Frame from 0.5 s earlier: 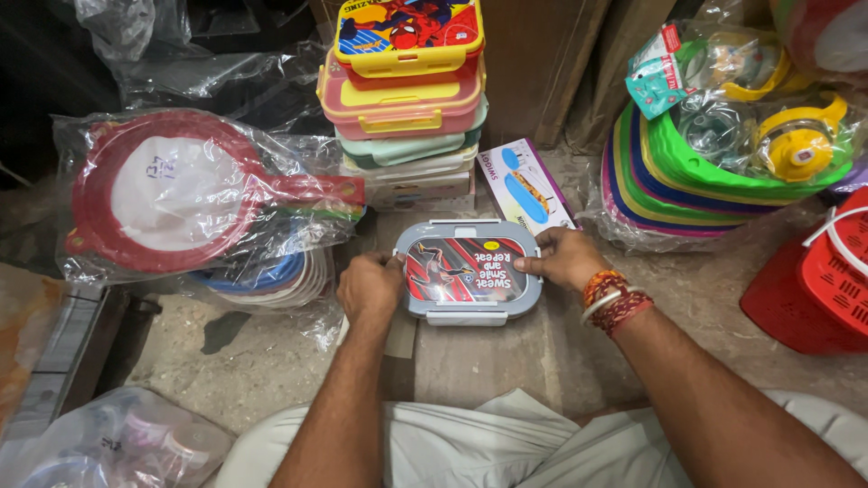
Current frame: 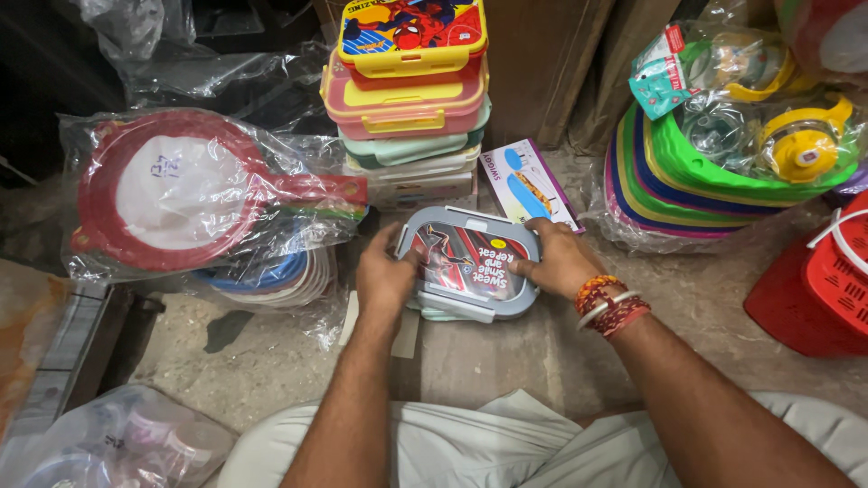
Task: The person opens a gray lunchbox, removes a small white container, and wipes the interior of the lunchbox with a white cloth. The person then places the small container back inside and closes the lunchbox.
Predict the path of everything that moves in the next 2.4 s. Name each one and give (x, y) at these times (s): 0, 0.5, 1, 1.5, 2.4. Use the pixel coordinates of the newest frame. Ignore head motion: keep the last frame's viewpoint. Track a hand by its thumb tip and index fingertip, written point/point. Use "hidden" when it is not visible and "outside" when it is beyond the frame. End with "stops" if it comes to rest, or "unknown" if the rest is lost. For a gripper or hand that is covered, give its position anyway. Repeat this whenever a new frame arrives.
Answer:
gray lunchbox with red printed lid: (469, 263) (465, 268) (466, 268) (464, 266) (451, 272)
left hand: (421, 254)/(396, 228) (432, 272)/(403, 266) (431, 271)/(407, 260) (431, 268)/(408, 260) (413, 231)/(404, 246)
right hand: (512, 268)/(532, 224) (500, 267)/(511, 232) (500, 267)/(505, 236) (498, 263)/(508, 224) (472, 348)/(464, 242)

